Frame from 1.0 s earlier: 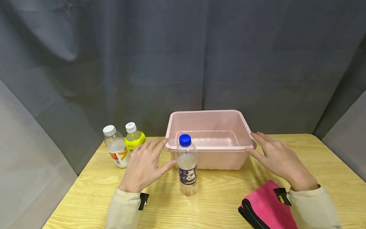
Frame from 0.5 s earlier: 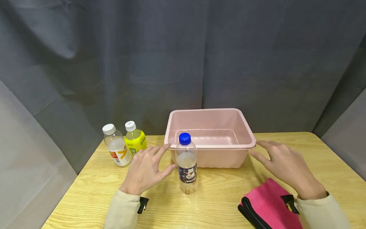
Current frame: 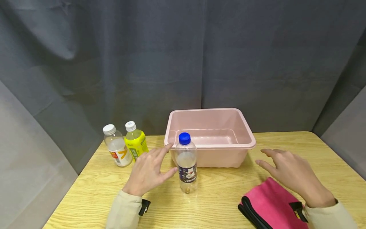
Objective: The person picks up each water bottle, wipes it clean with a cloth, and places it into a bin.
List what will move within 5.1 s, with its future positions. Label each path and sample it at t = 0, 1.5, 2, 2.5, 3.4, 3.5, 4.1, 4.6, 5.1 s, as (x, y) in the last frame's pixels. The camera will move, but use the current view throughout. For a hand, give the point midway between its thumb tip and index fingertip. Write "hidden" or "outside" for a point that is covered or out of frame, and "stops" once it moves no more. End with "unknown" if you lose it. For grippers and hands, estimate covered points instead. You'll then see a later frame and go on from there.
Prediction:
pink cloth with black trim: (272, 206) (272, 206) (272, 204) (272, 199) (263, 189) (261, 189) (253, 185) (253, 181) (247, 166)
left hand: (180, 154) (187, 154) (190, 155) (190, 154) stops

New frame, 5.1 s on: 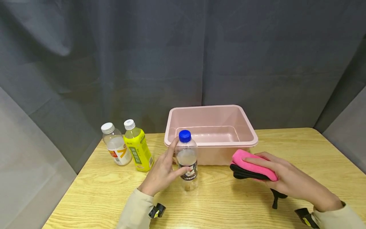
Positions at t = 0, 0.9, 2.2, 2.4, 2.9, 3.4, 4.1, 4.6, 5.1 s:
pink cloth with black trim: (254, 168) (210, 146) (206, 170) (205, 180) (207, 183) (218, 146) (198, 148) (203, 150) (204, 156)
right hand: (254, 170) (217, 146) (217, 170) (216, 176) (215, 177) (223, 145) (201, 151) (213, 151) (213, 159)

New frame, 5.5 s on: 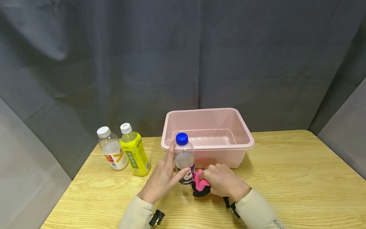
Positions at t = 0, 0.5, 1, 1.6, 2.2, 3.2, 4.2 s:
pink cloth with black trim: (201, 183) (201, 176) (210, 143) (201, 153) (199, 177) (205, 162) (200, 151)
right hand: (215, 180) (212, 172) (215, 146) (210, 155) (214, 177) (214, 156) (207, 152)

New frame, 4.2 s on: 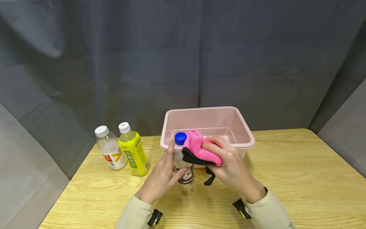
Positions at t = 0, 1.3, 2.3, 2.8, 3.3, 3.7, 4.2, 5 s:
pink cloth with black trim: (200, 150) (200, 187) (202, 149) (200, 153) (196, 177) (197, 192) (200, 168) (202, 157)
right hand: (207, 152) (211, 179) (209, 148) (209, 155) (210, 178) (211, 187) (208, 160) (212, 151)

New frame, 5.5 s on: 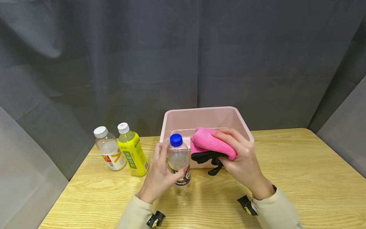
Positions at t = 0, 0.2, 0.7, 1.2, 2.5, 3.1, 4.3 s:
pink cloth with black trim: (212, 146) (208, 145) (197, 155) (198, 169) (203, 164) (199, 154) (197, 191)
right hand: (219, 142) (215, 141) (204, 156) (210, 171) (211, 158) (210, 155) (208, 184)

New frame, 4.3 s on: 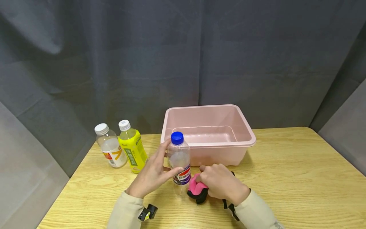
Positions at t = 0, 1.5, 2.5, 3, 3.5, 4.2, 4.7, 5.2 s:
pink cloth with black trim: (198, 188) (201, 154) (199, 185) (200, 161) (202, 150) (198, 181) (198, 192) (198, 176)
right hand: (209, 182) (208, 153) (207, 178) (207, 155) (211, 148) (209, 177) (208, 185) (204, 170)

